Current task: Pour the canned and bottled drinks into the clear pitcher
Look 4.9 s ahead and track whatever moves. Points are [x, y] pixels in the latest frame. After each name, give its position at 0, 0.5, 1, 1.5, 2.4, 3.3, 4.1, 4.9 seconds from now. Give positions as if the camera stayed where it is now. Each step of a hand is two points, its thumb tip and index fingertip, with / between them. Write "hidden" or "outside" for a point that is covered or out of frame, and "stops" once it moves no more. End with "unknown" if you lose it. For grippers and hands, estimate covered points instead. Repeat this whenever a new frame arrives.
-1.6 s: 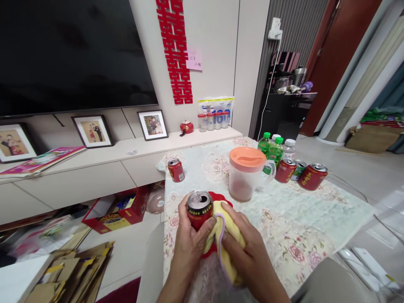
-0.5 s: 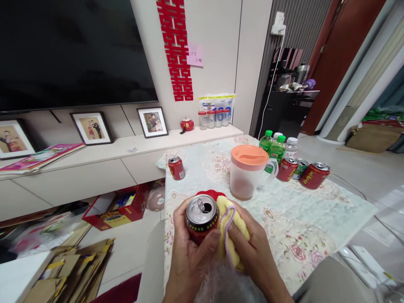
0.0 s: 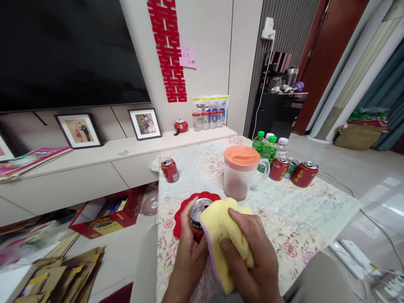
open red drink can: [199, 219] [202, 220] [192, 215] [201, 220] [200, 219] [198, 222] [215, 224] [207, 220]
yellow cloth with purple trim: [224, 236] [229, 227] [219, 238] [230, 228] [229, 231] [225, 228] [239, 225] [234, 229]
left hand: [211, 220]/[194, 200] [197, 217]/[190, 201] [199, 211]/[185, 200] [213, 220]/[201, 204] [218, 224]/[193, 200] [216, 235]/[193, 203] [224, 235]/[209, 205] [224, 230]/[205, 202]
right hand: [228, 237]/[229, 213] [226, 224]/[224, 203] [219, 241]/[218, 215] [230, 227]/[229, 207] [229, 229]/[225, 207] [228, 224]/[221, 210] [236, 220]/[233, 200] [234, 236]/[229, 212]

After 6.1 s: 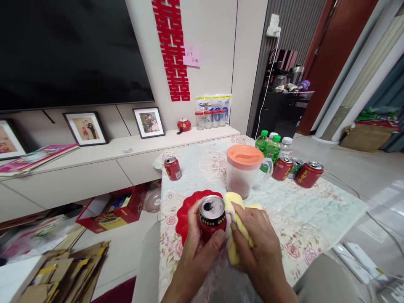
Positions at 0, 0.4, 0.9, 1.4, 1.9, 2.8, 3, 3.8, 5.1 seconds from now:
open red drink can: [212, 218] [204, 217] [208, 226] [191, 222] [190, 218] [170, 212] [171, 212] [179, 214] [179, 212]
yellow cloth with purple trim: [237, 223] [233, 228] [236, 228] [223, 245] [209, 270] [266, 214] [266, 209] [260, 210] [229, 199]
left hand: [221, 224]/[206, 200] [222, 226]/[201, 199] [228, 246]/[206, 208] [207, 233]/[185, 197] [202, 223]/[183, 198] [182, 210]/[164, 196] [182, 211]/[164, 196] [193, 213]/[174, 200] [192, 213]/[173, 196]
right hand: [236, 225]/[230, 206] [236, 238]/[222, 218] [233, 223]/[226, 206] [226, 218]/[215, 209] [202, 235]/[194, 242] [275, 209]/[267, 199] [272, 208]/[269, 198] [264, 210]/[261, 205] [217, 220]/[218, 226]

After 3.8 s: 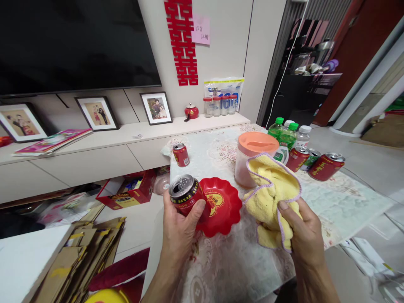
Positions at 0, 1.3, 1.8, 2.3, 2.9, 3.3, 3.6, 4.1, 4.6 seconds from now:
open red drink can: [189, 198] [189, 196] [194, 197] [203, 194] [194, 196] [195, 197] [196, 196] [198, 197] [201, 198]
yellow cloth with purple trim: [273, 199] [238, 187] [261, 203] [246, 196] [250, 197] [252, 193] [266, 202] [256, 206] [248, 210]
left hand: [203, 198]/[184, 184] [202, 198]/[182, 181] [205, 197]/[185, 181] [218, 197]/[195, 179] [209, 197]/[186, 180] [210, 196]/[188, 183] [211, 195]/[190, 182] [211, 197]/[191, 180] [216, 202]/[196, 181]
right hand: [277, 200]/[273, 195] [225, 206]/[225, 212] [265, 199]/[260, 190] [255, 200]/[246, 190] [230, 209]/[229, 213] [260, 199]/[248, 192] [273, 196]/[269, 186] [266, 200]/[260, 193] [257, 200]/[249, 192]

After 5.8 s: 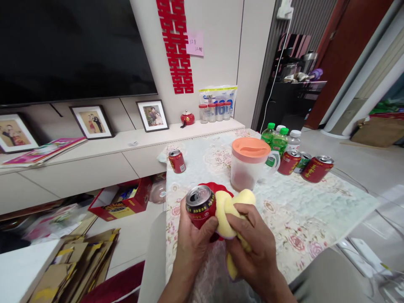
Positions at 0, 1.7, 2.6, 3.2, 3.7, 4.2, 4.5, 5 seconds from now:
open red drink can: [201, 206] [215, 215] [206, 210] [210, 217] [204, 212] [215, 212] [215, 214] [206, 210]
yellow cloth with purple trim: [232, 219] [243, 218] [233, 229] [236, 218] [230, 226] [242, 220] [240, 216] [233, 225]
left hand: [217, 212]/[200, 191] [216, 211]/[212, 194] [214, 208]/[205, 195] [217, 221]/[207, 198] [210, 212]/[198, 192] [218, 213]/[209, 193] [217, 219]/[210, 193] [211, 214]/[201, 194]
right hand: [233, 228]/[222, 222] [242, 226]/[235, 208] [234, 242]/[224, 224] [238, 220]/[229, 208] [235, 232]/[222, 222] [241, 229]/[235, 209] [240, 218]/[233, 207] [234, 224]/[225, 223]

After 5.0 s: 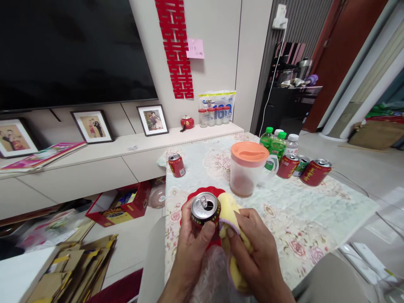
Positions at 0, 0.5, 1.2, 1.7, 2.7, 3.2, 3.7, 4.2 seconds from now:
open red drink can: [206, 215] [210, 221] [203, 217] [211, 221] [204, 215] [203, 220] [199, 215] [200, 213]
yellow cloth with purple trim: [233, 230] [238, 228] [231, 233] [239, 227] [230, 230] [232, 231] [230, 245] [253, 227]
left hand: [210, 218]/[201, 199] [226, 232]/[210, 201] [221, 222]/[201, 194] [220, 229]/[212, 202] [210, 213]/[199, 197] [206, 226]/[193, 200] [204, 214]/[192, 199] [201, 209]/[193, 197]
right hand: [233, 228]/[224, 228] [237, 239]/[229, 217] [233, 236]/[222, 226] [241, 232]/[231, 214] [229, 243]/[224, 223] [233, 226]/[231, 235] [237, 243]/[231, 244] [244, 214]/[244, 206]

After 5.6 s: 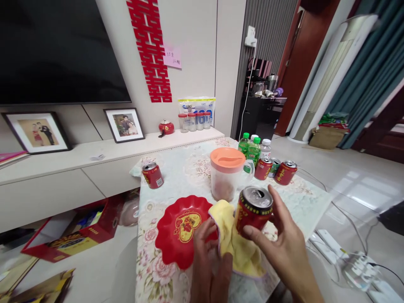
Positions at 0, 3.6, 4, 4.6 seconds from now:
open red drink can: [253, 212] [273, 176] stops
right hand: [246, 220]/[269, 187] [277, 183]/[282, 181] [275, 187]/[277, 191] [248, 198]/[251, 204]

